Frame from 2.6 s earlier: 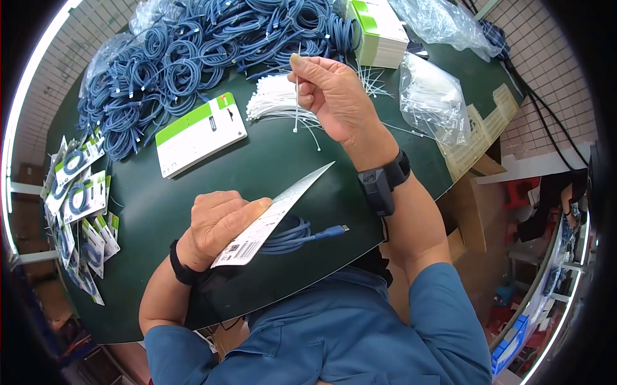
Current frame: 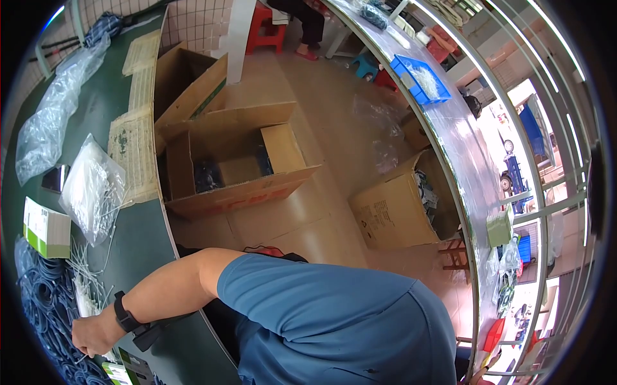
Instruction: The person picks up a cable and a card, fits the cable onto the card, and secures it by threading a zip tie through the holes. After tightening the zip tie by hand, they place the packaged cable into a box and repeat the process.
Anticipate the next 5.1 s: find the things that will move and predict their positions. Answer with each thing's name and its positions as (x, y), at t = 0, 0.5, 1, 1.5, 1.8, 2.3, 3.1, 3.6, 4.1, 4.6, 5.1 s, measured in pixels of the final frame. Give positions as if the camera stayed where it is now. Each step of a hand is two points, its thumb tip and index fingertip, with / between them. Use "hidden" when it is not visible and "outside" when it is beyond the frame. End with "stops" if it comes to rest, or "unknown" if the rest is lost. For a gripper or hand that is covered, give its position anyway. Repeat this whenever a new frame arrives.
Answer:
green and white packaging card: hidden (142, 374) outside outside outside outside outside hidden hidden hidden outside
white zip tie: hidden (81, 358) outside outside outside outside outside outside outside outside outside

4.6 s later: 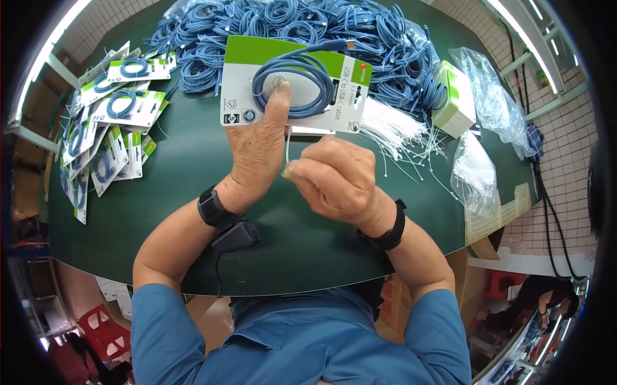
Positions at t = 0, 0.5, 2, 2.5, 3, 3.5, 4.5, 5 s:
green and white packaging card: (295, 86) (306, 92) (314, 91) (313, 82) (312, 80) (315, 81) (295, 84) (295, 76)
coiled blue USB cable: (293, 87) (305, 98) (323, 92) (320, 84) (317, 82) (320, 84) (270, 70) (275, 64)
white zip tie: (288, 149) (294, 167) (318, 145) (314, 158) (309, 165) (305, 169) hidden hidden
left hand: (287, 89)/(279, 77) (296, 100)/(287, 88) (302, 106)/(294, 90) (303, 91)/(295, 74) (300, 90)/(294, 73) (305, 98)/(299, 80) (269, 114)/(270, 92) (268, 120)/(260, 102)
right hand: (296, 167)/(295, 164) (309, 150)/(305, 144) (323, 128)/(323, 126) (316, 140)/(318, 134) (311, 149)/(312, 142) (306, 154)/(308, 148) (307, 126)/(317, 122) (293, 130)/(305, 130)

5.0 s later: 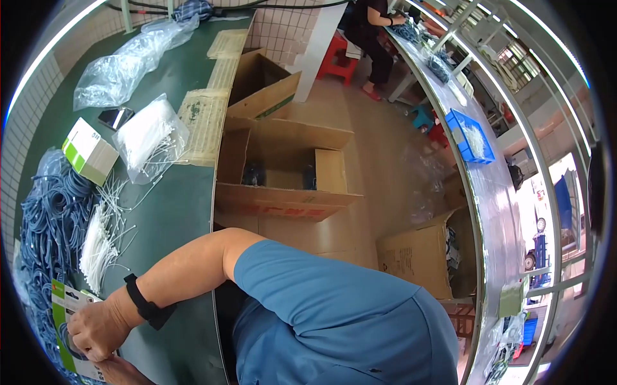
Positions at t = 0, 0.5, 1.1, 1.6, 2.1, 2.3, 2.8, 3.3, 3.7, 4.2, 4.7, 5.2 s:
green and white packaging card: (73, 322) (73, 322) (71, 318) (73, 345) (71, 347) (71, 347) (71, 346) (71, 345) (69, 343) hidden hidden hidden
left hand: (103, 349)/(94, 350) (105, 350)/(91, 350) (98, 341)/(78, 339) (81, 358)/(73, 353) (79, 357)/(71, 350) (79, 357)/(71, 349) (80, 356)/(74, 348) (80, 355)/(75, 348) (92, 355)/(83, 350) unknown
right hand: (98, 353)/(96, 347) (98, 356)/(99, 352) (98, 351)/(99, 346) (102, 351)/(95, 366) (100, 347)/(89, 359) (95, 347)/(89, 360) (92, 348)/(88, 359) (91, 346)/(87, 358) (87, 348)/(83, 355) unknown

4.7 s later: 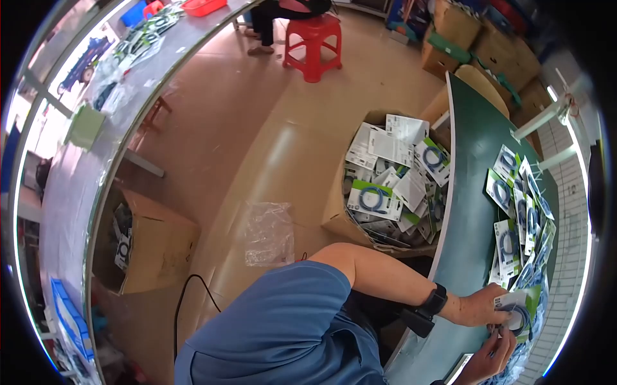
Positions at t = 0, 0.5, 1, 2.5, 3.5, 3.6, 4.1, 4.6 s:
green and white packaging card: (517, 312) (499, 342) (494, 335) (466, 359) (494, 324) (495, 327) (509, 309) (496, 340)
coiled blue USB cable: (516, 319) (492, 348) (489, 343) (461, 363) (489, 329) (490, 331) (506, 312) (487, 350)
left hand: (507, 320)/(506, 318) (493, 337)/(487, 338) (485, 335)/(480, 335) (467, 356)/(467, 351) (484, 326)/(482, 319) (484, 327)/(483, 321) (500, 315)/(503, 308) (502, 331)/(520, 307)
right hand: (501, 334)/(505, 331) (507, 343)/(513, 344) (481, 332)/(485, 330) (486, 362)/(481, 367) (503, 338)/(511, 327) (500, 343)/(514, 334) (512, 338)/(515, 335) (496, 365)/(503, 359)

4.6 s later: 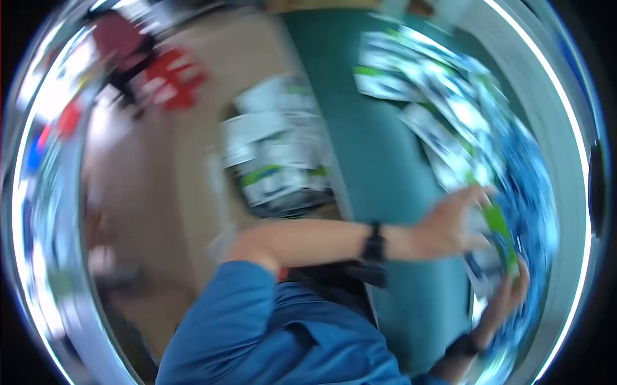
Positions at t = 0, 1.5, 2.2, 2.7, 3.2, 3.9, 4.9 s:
green and white packaging card: (492, 241) (474, 335) (474, 337) (468, 348) (464, 351) (465, 351) (457, 357)
coiled blue USB cable: (487, 258) (473, 335) (471, 338) (466, 343) (462, 346) (462, 348) (455, 354)
left hand: (481, 245)/(490, 202) (468, 327)/(478, 330) (471, 328)/(477, 332) (468, 333)/(473, 336) (462, 337)/(468, 339) (463, 339)/(468, 341) (456, 343)/(462, 347)
right hand: (510, 271)/(516, 256) (472, 342)/(478, 344) (470, 340)/(474, 346) (478, 351)/(482, 351) (458, 352)/(460, 352) (469, 349)/(470, 349) (479, 350)/(481, 344)

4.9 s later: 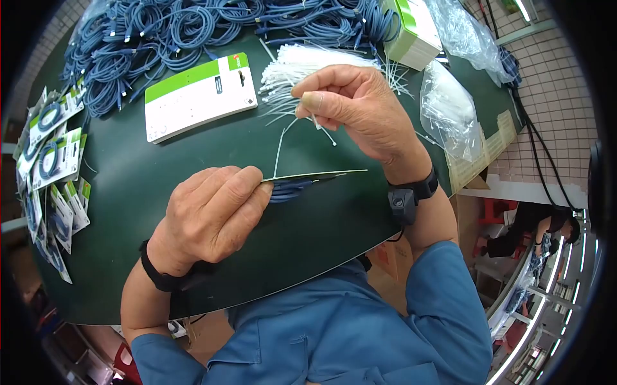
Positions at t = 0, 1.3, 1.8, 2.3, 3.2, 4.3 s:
green and white packaging card: (301, 177) (293, 172) (291, 165) (291, 168) (292, 164) (249, 181)
coiled blue USB cable: (285, 191) (277, 186) (276, 179) (276, 181) (276, 177) (247, 182)
white zip tie: (277, 159) (270, 154) (271, 153) (272, 148) hidden (256, 202)
white zip tie: (312, 116) (304, 116) (273, 126) (268, 131) (282, 193) (240, 132)
left hand: (255, 196)/(261, 186) (251, 191)/(254, 180) (251, 183)/(252, 175) (251, 184)/(253, 175) (250, 180)/(250, 176) (227, 173)/(223, 158)
right hand: (303, 100)/(293, 92) (302, 75)/(298, 74) (271, 87)/(272, 91) (266, 98)/(268, 101) (263, 138)/(262, 136) (260, 164)/(246, 134)

